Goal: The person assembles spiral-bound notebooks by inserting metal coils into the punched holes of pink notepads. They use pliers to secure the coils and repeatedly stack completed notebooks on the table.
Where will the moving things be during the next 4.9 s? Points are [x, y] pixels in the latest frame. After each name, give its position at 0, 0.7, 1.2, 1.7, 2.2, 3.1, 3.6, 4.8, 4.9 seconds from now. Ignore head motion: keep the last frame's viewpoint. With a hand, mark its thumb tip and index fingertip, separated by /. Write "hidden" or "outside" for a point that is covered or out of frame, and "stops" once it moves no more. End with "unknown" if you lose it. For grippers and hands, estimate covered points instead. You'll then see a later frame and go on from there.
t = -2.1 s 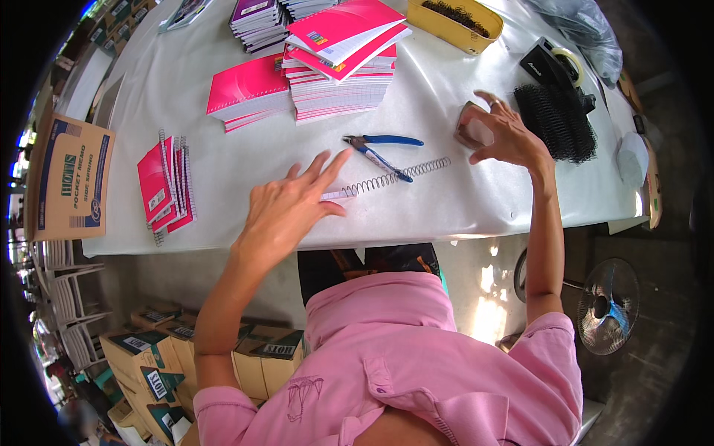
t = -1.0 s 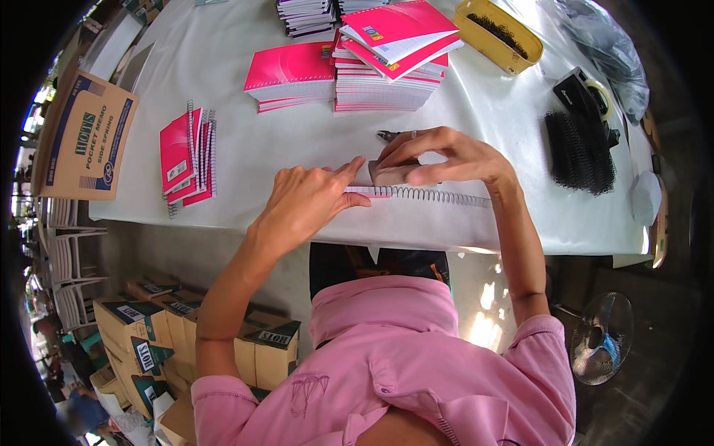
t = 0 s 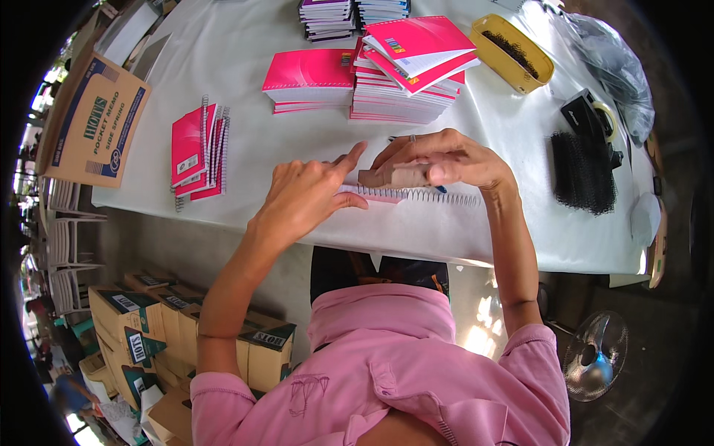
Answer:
brown rubber block: [394, 176] [365, 170] [356, 165] [489, 137] [507, 153] stops
blue-handled pliers: [418, 159] [418, 159] [418, 159] [418, 159] [382, 207] [415, 161] stops
pink notepad: [355, 193] [350, 188] [356, 188] [358, 180] [339, 156] [181, 122] [177, 131] [185, 145] [185, 145]
pink notepad: [310, 69] [310, 69] [310, 69] [310, 69] [310, 69] [310, 69] [310, 69] [361, 185] [361, 189]
black spiral coil: [416, 196] [394, 193] [374, 185] [358, 165] [354, 160] [186, 118] [150, 137] [168, 157] [168, 157]
left hand: [365, 207]/[360, 142] [348, 193]/[325, 119] [351, 189]/[326, 119] [341, 183]/[346, 153] [344, 194]/[343, 146] [192, 146]/[173, 112] [132, 139]/[134, 98] [335, 202]/[355, 162] [340, 203]/[353, 166]
right hand: [427, 182]/[388, 169] [373, 173]/[361, 162] [365, 170]/[350, 158] [477, 153]/[481, 126] [389, 228]/[382, 191] [422, 174]/[418, 144] [187, 153]/[165, 121] [390, 186]/[404, 139] [380, 201]/[382, 178]

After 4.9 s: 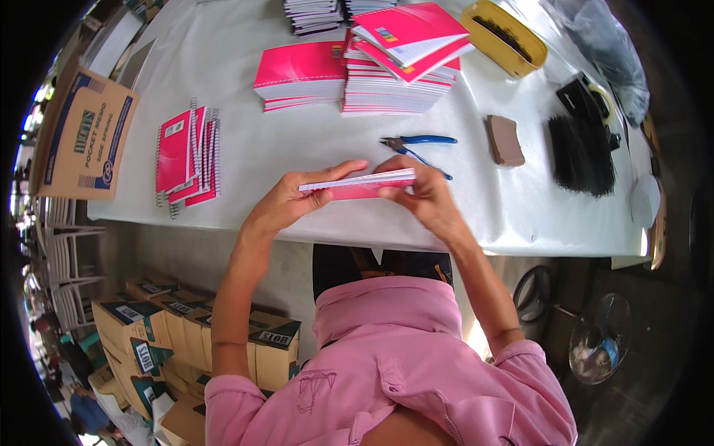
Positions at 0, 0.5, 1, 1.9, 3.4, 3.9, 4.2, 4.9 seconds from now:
pink notepad: [358, 184] [368, 208] [353, 189] [352, 189] [352, 186] stops
black spiral coil: hidden hidden hidden hidden hidden [533, 127] [449, 172] [445, 183]
black spiral coil: hidden hidden hidden hidden [494, 115] [517, 121] stops
small bunch of spiral coils: hidden hidden hidden hidden [529, 151] [538, 161] [548, 174] [548, 174]
left hand: [337, 200]/[349, 160] [360, 208]/[306, 113] [331, 203]/[271, 128] [389, 187]/[393, 145] [396, 181]/[401, 141] [399, 186]/[395, 144] stops
right hand: [377, 195]/[379, 172] [383, 214]/[388, 191] [368, 193]/[379, 178] [553, 124]/[558, 121] [534, 119]/[535, 109] [530, 125]/[529, 111] [425, 176]/[416, 161] [416, 185]/[412, 171]

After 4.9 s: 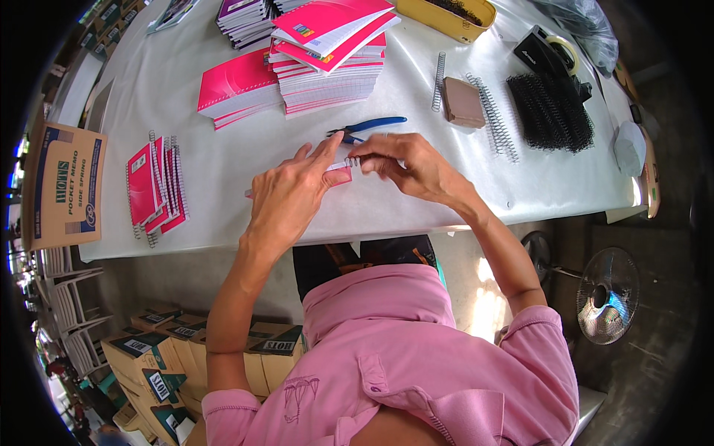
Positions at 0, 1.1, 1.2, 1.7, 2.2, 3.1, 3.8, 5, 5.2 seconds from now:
brown rubber block: [463, 103] [447, 90] [387, 142] [360, 166] [342, 169] [339, 169] [316, 168] [490, 97] [490, 97]
pink notepad: [303, 182] [305, 205] [308, 203] [314, 196] [307, 198] [309, 197] [312, 195] [271, 155] [271, 151]
black spiral coil: [396, 164] [395, 202] [397, 198] [394, 182] [373, 185] [368, 183] [349, 192] [282, 153] [279, 150]
left hand: [347, 178]/[337, 133] [345, 219]/[358, 154] [336, 212]/[333, 137] [332, 206]/[314, 127] [324, 206]/[308, 131] [317, 204]/[306, 151] [310, 192]/[252, 131] [277, 187]/[263, 150] [281, 189]/[263, 154]
right hand: [367, 171]/[359, 159] [440, 124]/[429, 86] [409, 174]/[372, 141] [360, 176]/[339, 163] [348, 178]/[328, 170] [340, 181]/[336, 165] [321, 175]/[314, 163] [364, 152]/[355, 120] [357, 155]/[348, 127]

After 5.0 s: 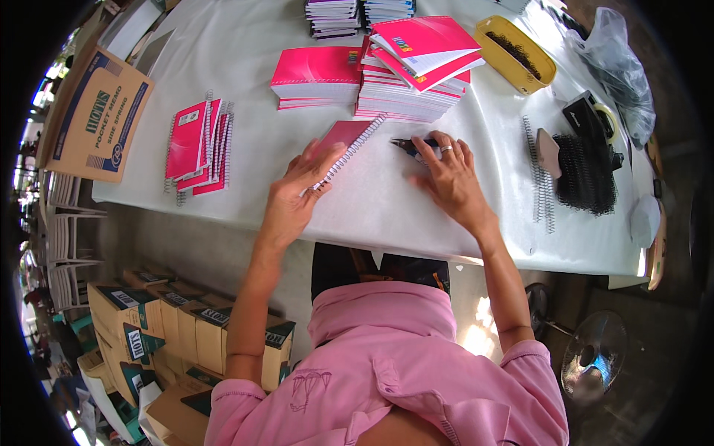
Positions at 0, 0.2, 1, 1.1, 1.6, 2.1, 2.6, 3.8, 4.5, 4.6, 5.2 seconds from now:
blue-handled pliers: [422, 146] [424, 159] [365, 196] [393, 166] [413, 156] stops
pink notepad: [340, 149] [337, 146] [329, 136] [251, 121] [188, 135] stops
pink notepad: [317, 66] [317, 66] [317, 66] [317, 66] [316, 65] [327, 120] [370, 181] [362, 184] stops
black spiral coil: [350, 152] [344, 148] [336, 140] [258, 125] [206, 127] stops
black spiral coil: hidden hidden hidden hidden hidden hidden hidden [464, 170] [453, 184] stops
left hand: [335, 182]/[333, 143] [334, 184]/[329, 147] [300, 179]/[306, 134] [239, 161]/[232, 118] [270, 138]/[240, 93] [349, 161]/[311, 110] [378, 190]/[363, 110] [394, 188]/[402, 145] [397, 190]/[394, 146] [398, 189]/[394, 145] [403, 190]/[403, 147]
right hand: [418, 172]/[418, 141] [414, 173]/[414, 145] [366, 201]/[359, 193] [387, 177]/[385, 162] [332, 96]/[321, 81] [329, 136]/[338, 120] [375, 192]/[380, 175] [450, 168]/[438, 149] [423, 190]/[408, 171] [422, 191]/[407, 169] [420, 189]/[423, 169]

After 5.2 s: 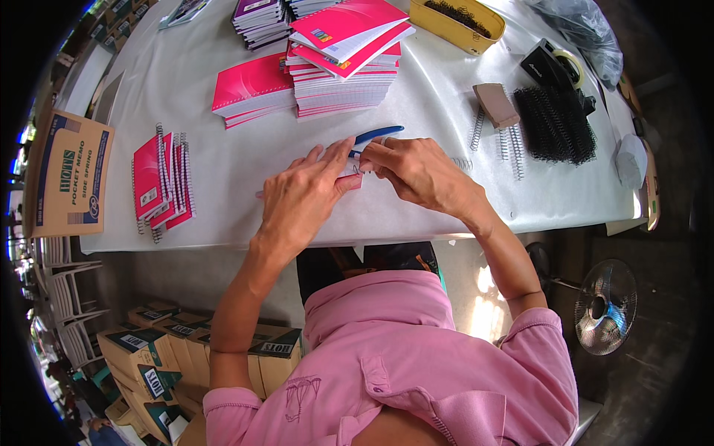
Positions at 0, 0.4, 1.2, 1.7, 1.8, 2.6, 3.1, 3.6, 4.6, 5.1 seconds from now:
brown rubber block: [496, 106] [496, 106] [449, 90] [363, 165] [353, 172] [332, 165] [309, 168] [412, 119] [464, 117] [464, 117]
blue-handled pliers: [365, 142] [365, 142] [365, 142] [365, 142] [365, 142] [365, 142] [365, 142] [365, 142] [313, 197] [294, 217]
pink notepad: [312, 185] [309, 188] [312, 190] [313, 196] [312, 196] [308, 191] [312, 191] [318, 190] [284, 155] [271, 150]
black spiral coil: [413, 164] [400, 166] [390, 188] [382, 190] [386, 192] [357, 186] [330, 192] [323, 184] [286, 151] [275, 154]
left hand: [356, 181]/[346, 138] [350, 184]/[351, 140] [334, 200]/[346, 146] [324, 205]/[322, 159] [326, 205]/[321, 158] [312, 196]/[267, 122] [309, 196]/[262, 130] [298, 196]/[289, 149] [280, 185]/[262, 137] [263, 193]/[250, 143]
right hand: [373, 176]/[371, 155] [373, 181]/[368, 163] [455, 113]/[438, 87] [385, 171]/[360, 160] [375, 179]/[358, 166] [355, 157]/[339, 156] [332, 165]/[322, 162] [417, 134]/[413, 114] [317, 213]/[310, 176] [305, 213]/[309, 225]

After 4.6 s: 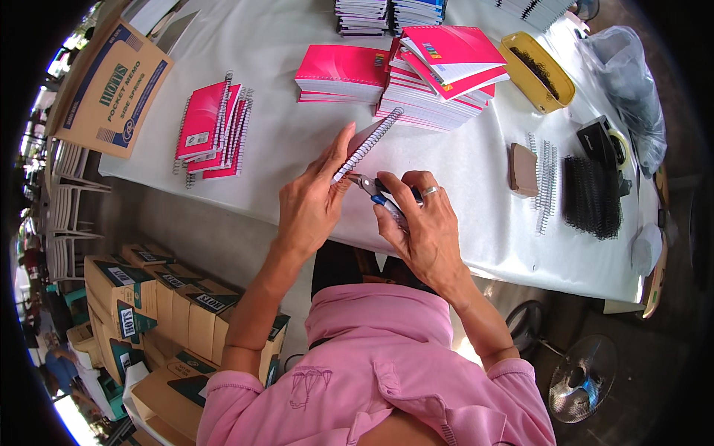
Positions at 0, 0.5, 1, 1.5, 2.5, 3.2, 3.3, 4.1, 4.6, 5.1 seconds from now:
blue-handled pliers: [384, 197] [367, 211] [433, 167] stops
pink notepad: [360, 147] [352, 138] [232, 122] [197, 114] stops
pink notepad: [343, 65] [343, 65] [343, 65] [343, 65] [323, 96] [362, 198] [354, 198] [361, 195] [359, 197] [360, 206]
black spiral coil: [368, 145] [359, 144] [214, 104] [178, 132] stops
black spiral coil: hidden hidden hidden hidden hidden hidden hidden [438, 192] [455, 197] [442, 220]
left hand: [346, 174]/[348, 123] [327, 175]/[339, 124] [161, 152]/[180, 90] [191, 121]/[190, 101] [352, 143]/[318, 86] [391, 204]/[403, 151] [394, 204]/[409, 158] [392, 199]/[411, 159] [399, 204]/[415, 161] [394, 227]/[421, 186]
right hand: [377, 213]/[383, 177] [371, 209]/[367, 222] [280, 157]/[277, 97] [277, 100]/[254, 79] [337, 89]/[343, 83] [392, 209]/[393, 189] [451, 182]/[450, 166] [430, 202]/[420, 181] [426, 208]/[431, 187] [508, 190]/[502, 161]

